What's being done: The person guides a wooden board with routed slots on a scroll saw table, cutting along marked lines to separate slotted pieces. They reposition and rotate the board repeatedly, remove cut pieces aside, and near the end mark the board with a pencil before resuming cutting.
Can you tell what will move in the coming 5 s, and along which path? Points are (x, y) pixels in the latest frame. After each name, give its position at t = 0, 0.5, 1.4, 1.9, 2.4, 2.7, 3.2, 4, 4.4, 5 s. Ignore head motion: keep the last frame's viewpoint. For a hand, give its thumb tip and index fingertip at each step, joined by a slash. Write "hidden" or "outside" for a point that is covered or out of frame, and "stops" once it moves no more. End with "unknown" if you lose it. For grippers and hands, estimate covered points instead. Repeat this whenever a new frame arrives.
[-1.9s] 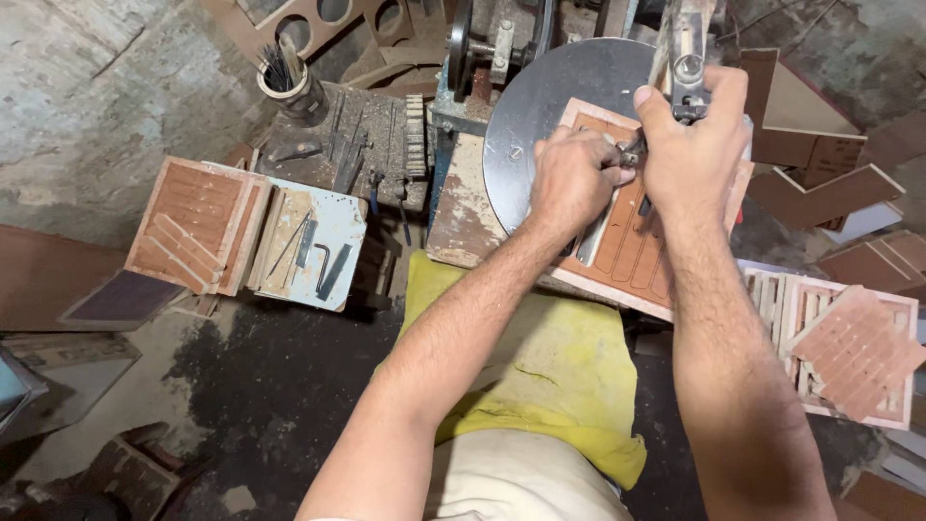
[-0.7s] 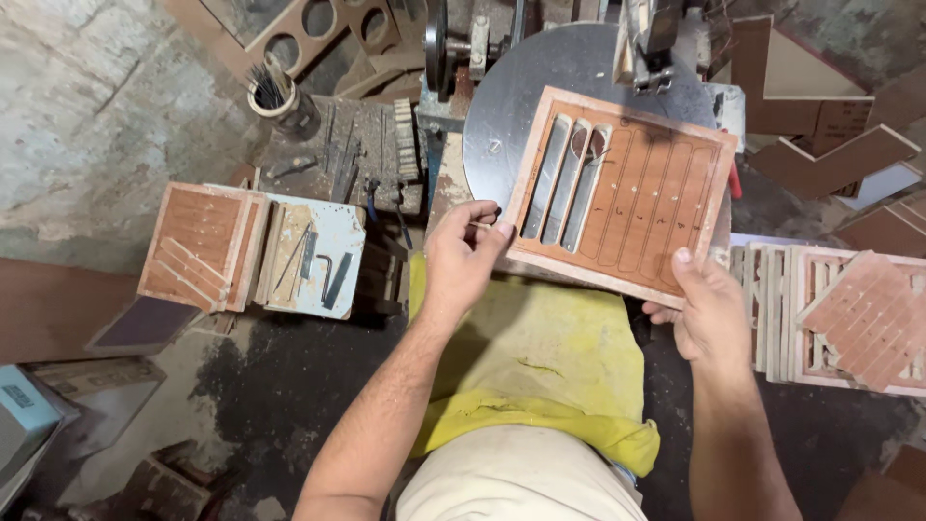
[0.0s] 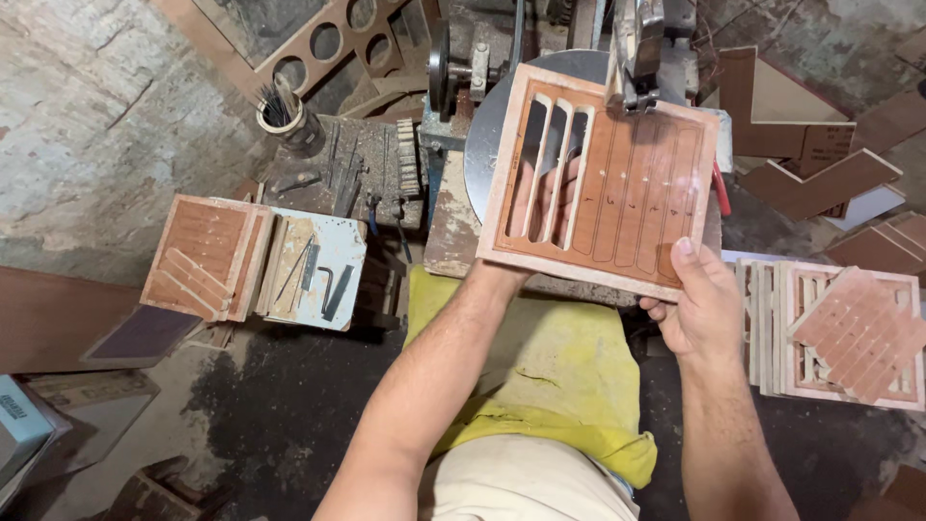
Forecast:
scroll saw upper arm with blade clamp: (638, 55) (638, 55) (638, 55) (638, 55) (638, 55) (647, 35) (645, 60) (631, 56) (616, 75) (616, 75)
left hand: (525, 163)/(578, 165) (530, 153)/(589, 166) (534, 280)/(590, 288) (468, 248)/(472, 236) (540, 215)/(528, 192) (613, 169)/(604, 118) (607, 167)/(607, 113) (603, 163)/(608, 133) (577, 191)/(582, 129) (574, 219)/(581, 145)
right hand: (689, 241)/(660, 240) (692, 231)/(666, 230) (682, 224)/(656, 227) (657, 224)/(684, 225) (685, 125)/(704, 112) (639, 13)/(647, 18) (645, 146)/(656, 136) (606, 115)/(675, 80) (633, 120)/(641, 110) unknown

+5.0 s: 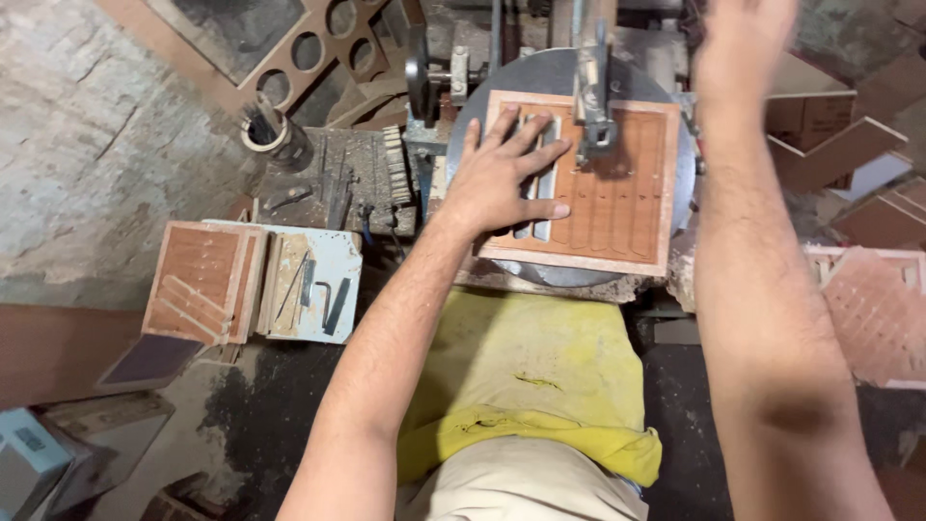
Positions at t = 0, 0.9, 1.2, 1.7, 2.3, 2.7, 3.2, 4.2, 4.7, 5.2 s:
slotted wooden board with orange template: (579, 184) (580, 180) (586, 178) (585, 172) (588, 174) (584, 172) (582, 172) (583, 166) (583, 159) (584, 156)
left hand: (565, 221)/(567, 144) (567, 222)/(567, 143) (552, 220)/(576, 141) (538, 215)/(584, 141) (560, 219)/(574, 138) (564, 211)/(568, 137) (568, 210)/(567, 139) (569, 206)/(568, 133) (568, 199)/(569, 127) (569, 197)/(571, 124)

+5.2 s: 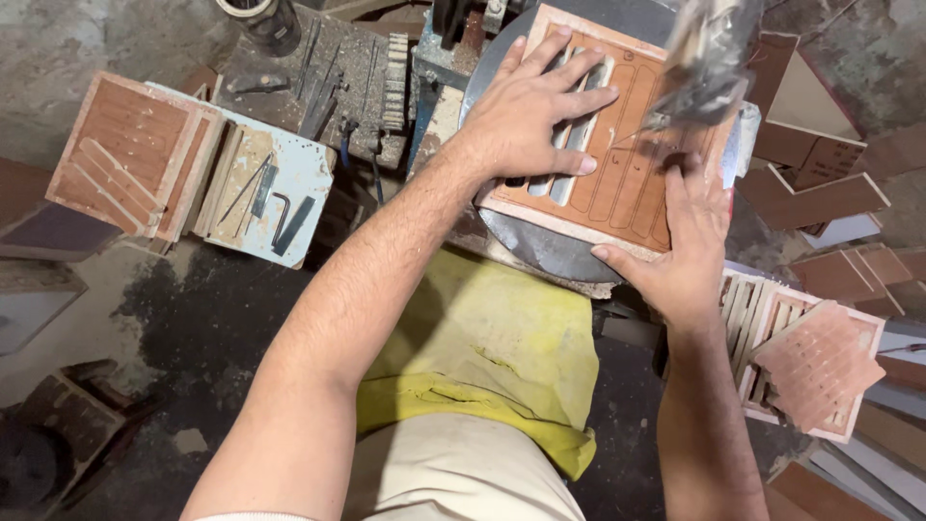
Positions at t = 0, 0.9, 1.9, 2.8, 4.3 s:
slotted wooden board with orange template: (615, 136) (616, 132) (613, 127) (623, 113) (628, 94)
left hand: (585, 177)/(612, 95) (586, 176)/(616, 93) (589, 159)/(614, 88) (593, 150)/(621, 76) (601, 128)/(628, 56)
right hand: (596, 251)/(673, 166) (593, 251)/(675, 171) (598, 245)/(676, 160) (603, 237)/(683, 150) (607, 219)/(685, 124)

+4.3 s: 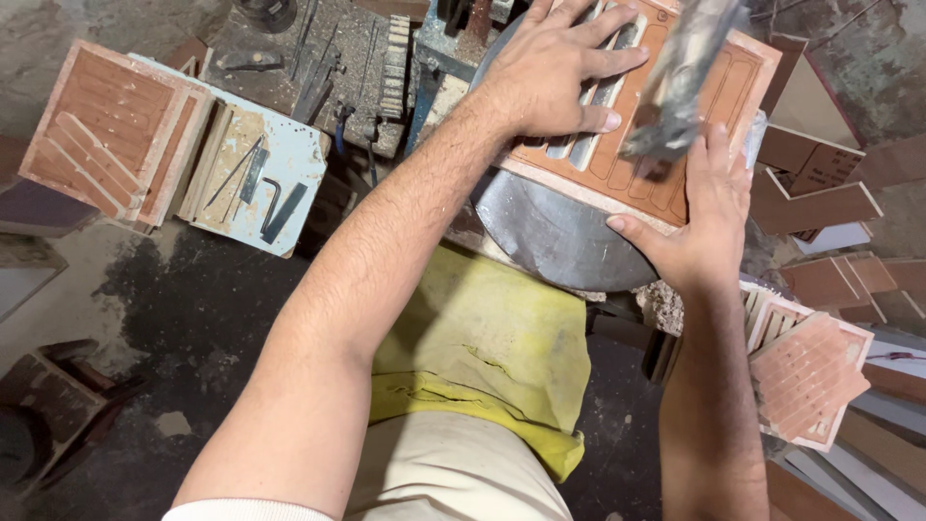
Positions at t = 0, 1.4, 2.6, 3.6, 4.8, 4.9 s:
slotted wooden board with orange template: (639, 95) (647, 78) (603, 84) (545, 111) (534, 135) (533, 134)
left hand: (608, 130)/(642, 55) (611, 111)/(642, 34) (586, 112)/(581, 34) (604, 132)/(640, 87) (589, 157)/(623, 66) (590, 157)/(628, 70)
right hand: (609, 224)/(695, 130) (615, 205)/(679, 142) (566, 196)/(658, 158) (588, 210)/(628, 146) (619, 185)/(625, 143) (620, 182)/(628, 139)

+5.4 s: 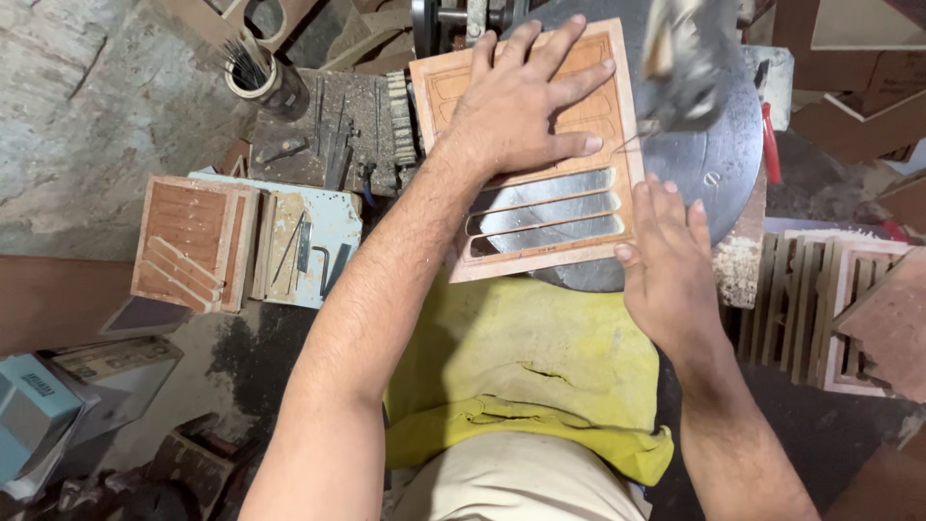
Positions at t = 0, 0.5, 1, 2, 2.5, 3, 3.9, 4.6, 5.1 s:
slotted wooden board with orange template: (531, 149) (528, 158) (536, 181) (568, 210) (565, 217) (575, 213) (586, 202) (587, 192) (585, 200)
left hand: (596, 154)/(606, 69) (592, 146)/(593, 65) (580, 153)/(564, 71) (583, 177)/(587, 107) (588, 186)/(578, 106) (589, 181)/(574, 106) (592, 171)/(578, 96) (597, 162)/(583, 84) (594, 171)/(583, 94)
right hand: (627, 245)/(642, 185) (638, 233)/(647, 175) (655, 213)/(652, 158) (687, 184)/(648, 142) (699, 161)/(695, 119) (702, 174)/(711, 129) (631, 332)/(697, 228) (623, 323)/(698, 218) (611, 334)/(693, 234)

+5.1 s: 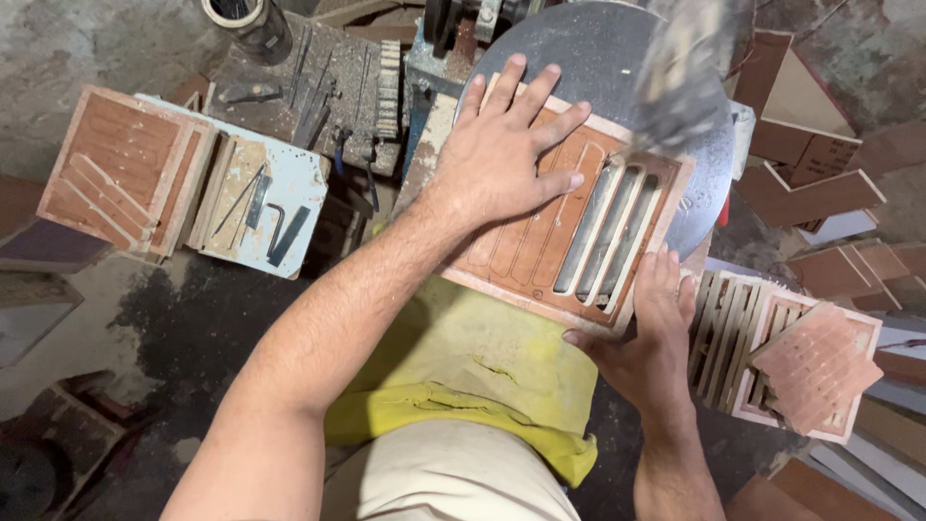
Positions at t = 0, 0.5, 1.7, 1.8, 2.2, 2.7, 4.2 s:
slotted wooden board with orange template: (563, 207) (568, 197) (577, 191) (576, 189) (578, 184) (576, 181) (595, 154)
left hand: (578, 181)/(581, 105) (582, 172)/(584, 96) (588, 161)/(588, 85) (589, 161)/(589, 84) (589, 156)/(589, 80) (586, 153)/(586, 78) (599, 127)/(600, 49)
right hand: (563, 339)/(653, 257) (569, 330)/(657, 247) (594, 320)/(672, 234) (594, 320)/(672, 233) (594, 314)/(673, 228) (588, 311)/(668, 222) (603, 288)/(680, 199)

